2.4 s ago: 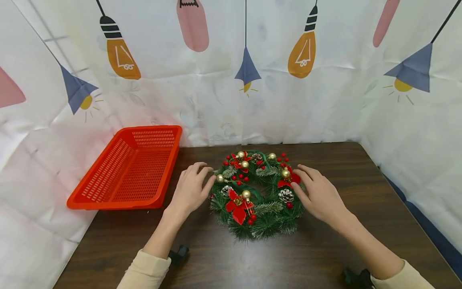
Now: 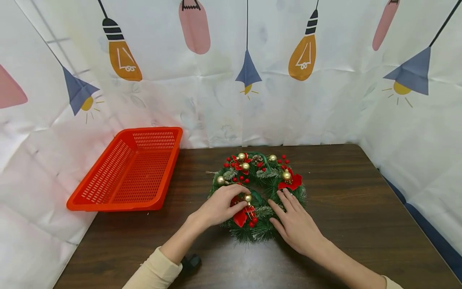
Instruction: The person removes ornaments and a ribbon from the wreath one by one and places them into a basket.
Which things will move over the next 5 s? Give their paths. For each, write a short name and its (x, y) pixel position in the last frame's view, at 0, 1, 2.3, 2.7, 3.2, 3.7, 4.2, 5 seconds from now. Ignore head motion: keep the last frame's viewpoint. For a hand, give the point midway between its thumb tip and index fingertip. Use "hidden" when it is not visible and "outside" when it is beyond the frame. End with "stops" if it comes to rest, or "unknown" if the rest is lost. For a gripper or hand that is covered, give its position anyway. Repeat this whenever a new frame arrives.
small gold ball ornament: (248, 198) (251, 200) (251, 204) (254, 206) (259, 208) (262, 205) (259, 203) (241, 201)
left hand: (243, 201) (247, 204) (247, 208) (250, 211) (255, 213) (258, 211) (255, 207) (236, 204)
right hand: (264, 213) (269, 205) unknown

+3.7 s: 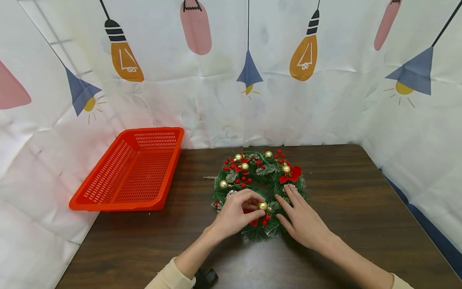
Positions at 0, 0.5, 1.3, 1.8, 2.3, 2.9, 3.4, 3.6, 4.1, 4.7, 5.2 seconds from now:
small gold ball ornament: (263, 206) (260, 203) (243, 201) (228, 196) (212, 188) (188, 179) (173, 175) (167, 174) (154, 174) (143, 176) (156, 181)
left hand: (259, 211) (256, 208) (237, 204) (222, 200) (205, 191) (180, 182) (164, 177) (158, 176) (145, 175) (135, 177) (137, 177)

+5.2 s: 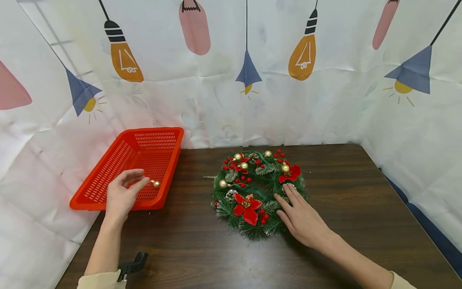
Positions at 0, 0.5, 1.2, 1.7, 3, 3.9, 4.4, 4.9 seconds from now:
left hand: (137, 176) (150, 175) (173, 174) (191, 175) (216, 182) (219, 187) stops

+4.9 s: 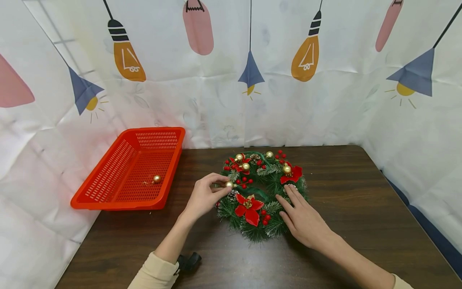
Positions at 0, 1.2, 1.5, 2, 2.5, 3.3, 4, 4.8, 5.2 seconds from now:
small gold ball ornament: (229, 185) (239, 178) (242, 178) (246, 179) (248, 174) (238, 168) (215, 165) (188, 163) (176, 162)
left hand: (224, 187) (234, 181) (237, 180) (243, 180) (243, 176) (233, 170) (208, 165) (180, 164) (168, 162)

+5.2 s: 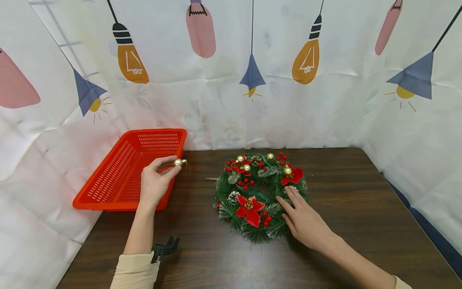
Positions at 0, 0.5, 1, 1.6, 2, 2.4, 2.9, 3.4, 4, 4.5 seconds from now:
green Christmas wreath: (262, 196) (262, 196) (262, 196) (262, 196) (262, 196) (262, 196) (262, 197) (259, 203) stops
small gold ball ornament: (178, 163) (164, 163) (155, 166) (144, 168) (144, 170) (160, 191) hidden hidden hidden hidden
left hand: (170, 163) (155, 163) (146, 166) (135, 167) (134, 169) (135, 169) (141, 169) (146, 168) stops
right hand: (274, 208) (274, 208) (275, 208) (275, 208) (275, 208) (275, 208) (277, 210) (284, 212) (285, 196) (282, 203)

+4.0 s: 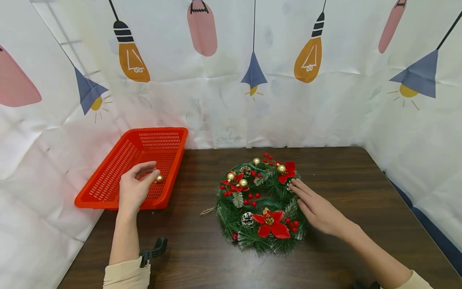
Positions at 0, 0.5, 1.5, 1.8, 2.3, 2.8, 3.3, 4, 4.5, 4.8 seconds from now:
small gold ball ornament: (231, 176) (231, 176) (231, 176) (231, 176) (231, 176) (231, 176) (231, 176) (226, 199) stops
left hand: (148, 168) (148, 167) (152, 167) (161, 167) (187, 172) (206, 183) (216, 196) (218, 202) stops
right hand: (287, 195) (284, 203) (263, 202) (246, 221) (249, 225) (263, 221) (261, 219) (264, 215) stops

